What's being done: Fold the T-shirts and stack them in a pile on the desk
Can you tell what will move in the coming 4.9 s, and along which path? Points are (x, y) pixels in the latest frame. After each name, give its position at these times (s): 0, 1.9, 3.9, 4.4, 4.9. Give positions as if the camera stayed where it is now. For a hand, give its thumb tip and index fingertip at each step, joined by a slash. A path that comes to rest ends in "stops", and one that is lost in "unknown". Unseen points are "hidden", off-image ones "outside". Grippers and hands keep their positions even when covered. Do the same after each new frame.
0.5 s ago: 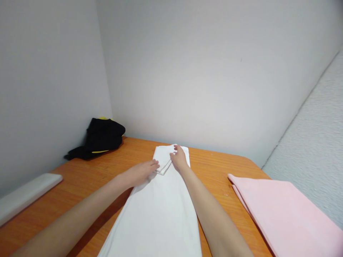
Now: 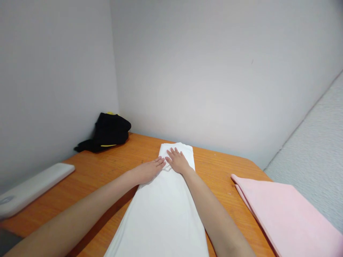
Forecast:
white T-shirt: (165, 206) (163, 244) (175, 204) (175, 204) (180, 238)
right hand: (167, 158)/(168, 150) outside unknown

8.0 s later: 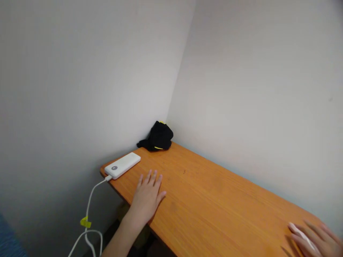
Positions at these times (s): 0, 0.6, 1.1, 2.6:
black T-shirt with white logo: (160, 136) (161, 135) (175, 141) (225, 238)
left hand: (166, 192)/(163, 178) (163, 191)/(158, 177) (162, 191)/(158, 178) (213, 247)/(211, 250)

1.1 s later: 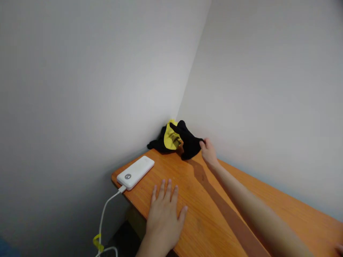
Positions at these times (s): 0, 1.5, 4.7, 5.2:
black T-shirt with white logo: (189, 141) outside outside outside
left hand: (186, 207)/(178, 187) outside unknown

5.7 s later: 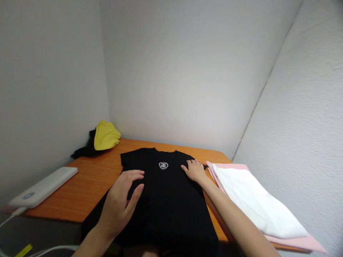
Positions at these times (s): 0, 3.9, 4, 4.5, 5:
black T-shirt with white logo: (158, 200) (158, 200) (158, 200) (147, 195) (147, 195)
left hand: (141, 186)/(145, 180) (106, 217)/(102, 210) (112, 194)/(110, 189) (134, 154)/(130, 153) (136, 153)/(133, 155)
right hand: (183, 166)/(188, 162) (144, 161)/(150, 154) (142, 160)/(148, 154) (137, 164)/(145, 154) (137, 161)/(146, 154)

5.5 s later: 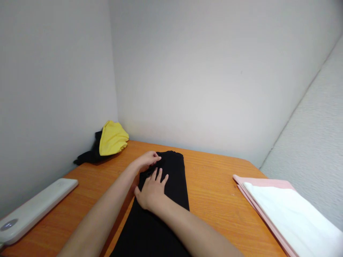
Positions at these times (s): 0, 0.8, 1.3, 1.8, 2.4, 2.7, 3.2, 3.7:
black T-shirt with white logo: (160, 211) (165, 208) (159, 244) (159, 244) outside (175, 223) (180, 225) outside
left hand: (161, 159)/(158, 161) (172, 169)/(169, 161) (165, 168)/(167, 162) outside (135, 251)/(145, 229) (156, 186)/(153, 176) (166, 228)/(158, 203) outside/(219, 216)
right hand: (135, 183)/(151, 172) (130, 216)/(141, 189) outside outside outside (209, 207)/(212, 203) (206, 239)/(214, 234) outside/(281, 219)

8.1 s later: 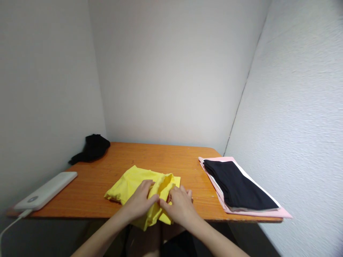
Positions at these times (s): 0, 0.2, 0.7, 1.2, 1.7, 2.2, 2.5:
yellow T-shirt: (145, 191) (145, 192) (189, 183) (266, 213) (224, 238) (215, 239) (215, 239)
left hand: (156, 196)/(156, 191) (145, 207)/(143, 205) (140, 163)/(135, 152) (206, 166)/(193, 155) (195, 196)/(186, 190) (189, 197)/(180, 191) (187, 197)/(180, 191)
right hand: (162, 196)/(165, 196) (163, 191)/(166, 184) (246, 155)/(240, 151) (259, 152)/(254, 143) (208, 187)/(205, 179) (202, 190)/(201, 183) (202, 190)/(201, 183)

